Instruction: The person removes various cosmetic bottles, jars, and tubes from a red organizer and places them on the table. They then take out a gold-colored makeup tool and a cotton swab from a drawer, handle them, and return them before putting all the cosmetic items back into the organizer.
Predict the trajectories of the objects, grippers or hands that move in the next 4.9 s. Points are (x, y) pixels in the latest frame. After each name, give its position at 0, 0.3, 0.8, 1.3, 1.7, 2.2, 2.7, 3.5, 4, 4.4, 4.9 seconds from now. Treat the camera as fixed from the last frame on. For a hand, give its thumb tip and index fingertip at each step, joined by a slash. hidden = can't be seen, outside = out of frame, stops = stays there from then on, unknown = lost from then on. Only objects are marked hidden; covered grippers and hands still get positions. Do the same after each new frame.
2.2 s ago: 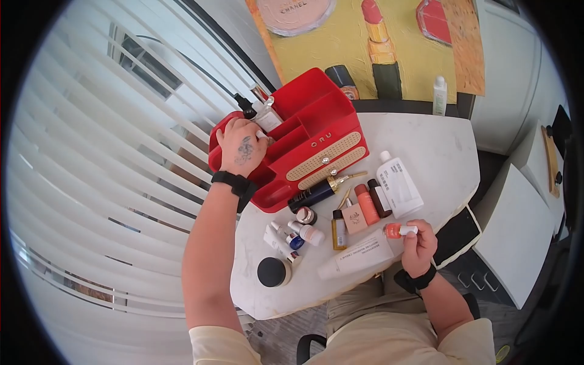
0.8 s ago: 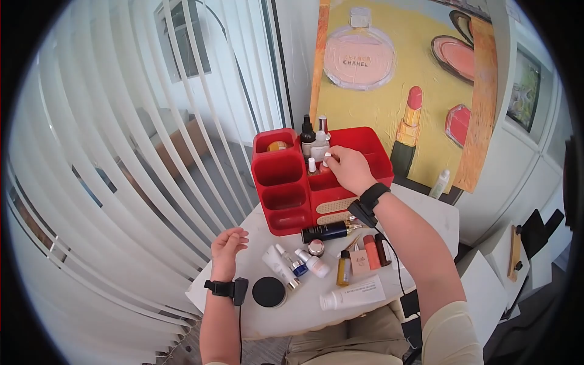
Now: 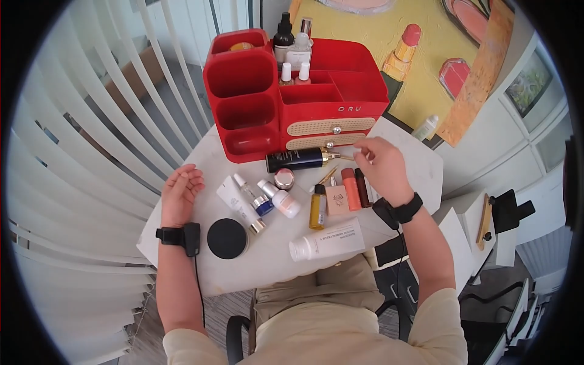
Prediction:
clear nail polish with white cap: (245, 188) (245, 188) (245, 188) (245, 188) (245, 188) (248, 187) (249, 179) (324, 73) stops
dark brown bottle with black cap: (363, 189) (363, 189) (363, 189) (363, 189) (361, 191) (362, 195) (368, 172) (390, 166) (415, 107) (357, 70) (347, 74)
left hand: (184, 172)/(193, 165) (183, 172)/(192, 165) (185, 172)/(193, 165) (191, 174)/(197, 166) (231, 181)/(235, 169) (237, 182)/(245, 175) (245, 178)/(245, 169) (330, 58)/(332, 53) (328, 71)/(337, 58) (241, 168)/(247, 151) (193, 208)/(193, 201)
right hand: (359, 152)/(360, 144) (356, 174)/(357, 165) (281, 187)/(278, 175) (359, 174)/(368, 171) (358, 171)/(367, 169) (360, 175)/(363, 173) (370, 171)/(375, 162) (390, 172)/(397, 163) (398, 109)/(409, 96) (353, 73)/(361, 70) (346, 74)/(353, 71)

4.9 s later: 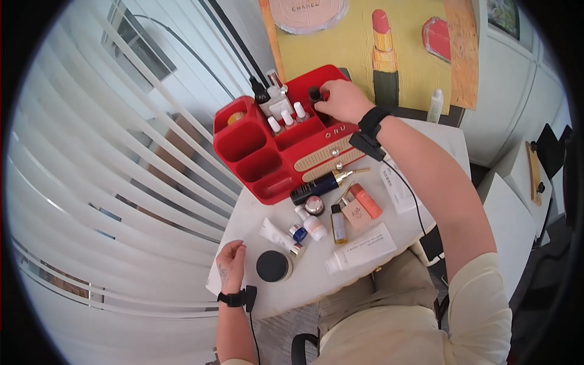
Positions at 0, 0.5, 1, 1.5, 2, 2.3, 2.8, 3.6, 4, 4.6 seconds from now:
orange bottle: (366, 202) (366, 202) (367, 204) (357, 128) (326, 108) stops
yellow oil bottle with black cap: (339, 224) (339, 224) (338, 228) (338, 236) (337, 213) (336, 196) (346, 144) (332, 96) (333, 101) (333, 101)
left hand: (241, 247)/(241, 242) (239, 241)/(237, 233) (333, 220)/(332, 210) (344, 210)/(338, 206) (343, 215)/(337, 204) (337, 203)/(333, 182) (347, 157)/(329, 120) (274, 226)/(274, 213) (291, 239)/(292, 228) (296, 237)/(294, 223)
right hand: (319, 104)/(326, 97) (360, 184)/(370, 179) (357, 193)/(369, 190) (358, 125)/(361, 111) (325, 106)/(330, 97) (334, 114)/(336, 98) (350, 159)/(345, 134) (337, 104)/(334, 88) (346, 95)/(343, 77) (350, 196)/(363, 192)

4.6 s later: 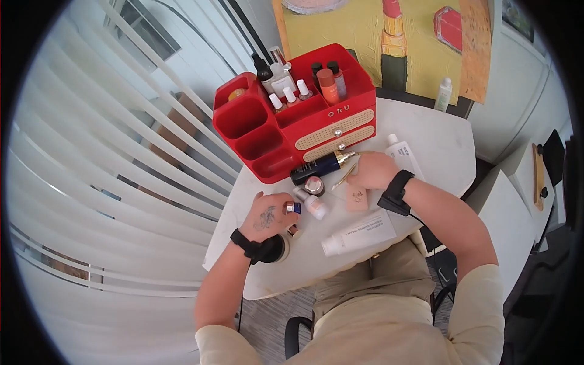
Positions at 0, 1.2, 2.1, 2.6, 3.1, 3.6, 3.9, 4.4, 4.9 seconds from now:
small blue jar with silver lid: (292, 208) (290, 121) stops
small pink jar with silver lid: (314, 186) (314, 186) (321, 186) (299, 101) (306, 109) stops
thin gold makeup tools: (356, 154) (356, 154) (356, 154) (356, 154) (356, 154) (356, 154) (356, 154) (356, 154) (338, 159)
left hand: (294, 218)/(292, 203) (285, 124)/(298, 116) (320, 191)/(315, 183) (304, 108)/(300, 88) (306, 115)/(313, 98) (295, 197)/(297, 177) (253, 213)/(251, 201) (229, 204)/(234, 198) (227, 206)/(232, 200)
right hand: (351, 179)/(364, 175) (356, 181)/(366, 179) (423, 173)/(426, 163) (428, 179)/(428, 172) (429, 179)/(430, 172) (428, 178)/(429, 171) (424, 186)/(424, 178) (368, 165)/(361, 156) (364, 153)/(363, 152)

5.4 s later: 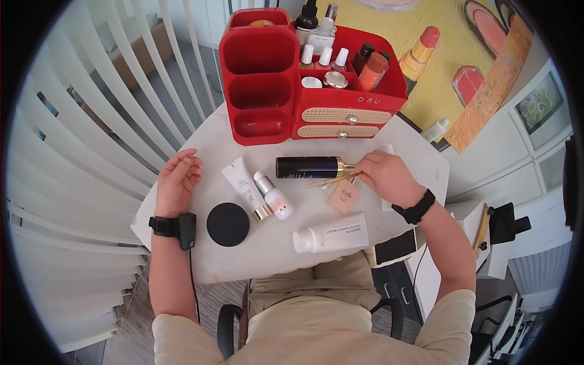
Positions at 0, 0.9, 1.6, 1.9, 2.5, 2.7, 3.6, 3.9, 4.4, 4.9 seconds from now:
navy bottle with gold pump: (311, 167) (307, 150) (310, 165) stops
thin gold makeup tools: (331, 181) (329, 178) (333, 174) (331, 173) (345, 171) (369, 163) (326, 253) (350, 219) (348, 131) hidden
lower drawer with woven front: (339, 132) (339, 132) (339, 132) (339, 132) (339, 132) (339, 132) (342, 132) (344, 141) (343, 147) (343, 141)
left hand: (187, 158)/(195, 151) (187, 158)/(195, 151) (188, 159)/(195, 151) (188, 159)/(195, 152) (187, 159)/(194, 151) (227, 167)/(234, 154) (354, 156)/(353, 135) (357, 164)/(353, 146) (359, 172)/(358, 149) (357, 166)/(356, 147)
right hand: (364, 175)/(362, 170) (354, 172)/(351, 167) (362, 170)/(363, 168) (358, 172)/(359, 168) (372, 173)/(373, 168) (397, 172)/(399, 167) (367, 249)/(369, 242) (387, 222)/(388, 215) (387, 135)/(387, 131) (385, 150)/(386, 142)

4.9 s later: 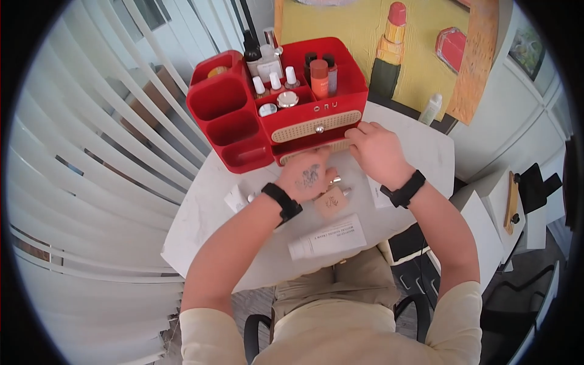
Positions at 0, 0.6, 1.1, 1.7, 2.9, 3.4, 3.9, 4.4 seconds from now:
navy bottle with gold pump: (332, 182) (332, 182) (294, 190) (289, 184) (295, 26) (303, 42) (293, 45) (297, 42)
left hand: (332, 172)/(329, 153) (314, 170)/(312, 145) (167, 189)/(175, 182) (180, 196)/(189, 190) (184, 194)/(192, 189) stops
right hand: (356, 149)/(354, 141) (354, 203)/(348, 191) (329, 193)/(324, 175) (320, 184)/(311, 166) (299, 13)/outside (303, 29)/outside (295, 35)/(292, 5) (325, 20)/(323, 7)

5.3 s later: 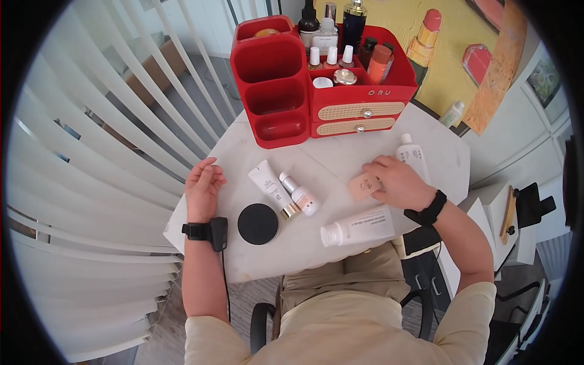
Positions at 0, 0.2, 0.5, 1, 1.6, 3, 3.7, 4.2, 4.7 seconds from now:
small white and pink pump bottle: (302, 197) (302, 197) (302, 197) (302, 197) (302, 197) (382, 143) (417, 78) (407, 78) (438, 73)
left hand: (209, 167)/(214, 159) (214, 169)/(217, 159) (232, 169)/(234, 156) (265, 181)/(286, 170) (260, 190)/(278, 172) (363, 142)/(378, 126) (411, 65)/(414, 62) (399, 63)/(404, 64) (363, 95)/(383, 70)
right hand: (379, 196)/(367, 174) (385, 196)/(381, 170) (403, 222)/(408, 208) (408, 222)/(412, 212) (408, 221)/(413, 211) (406, 220)/(409, 211) (405, 222)/(410, 215) (403, 222)/(407, 214) (411, 228)/(415, 216)

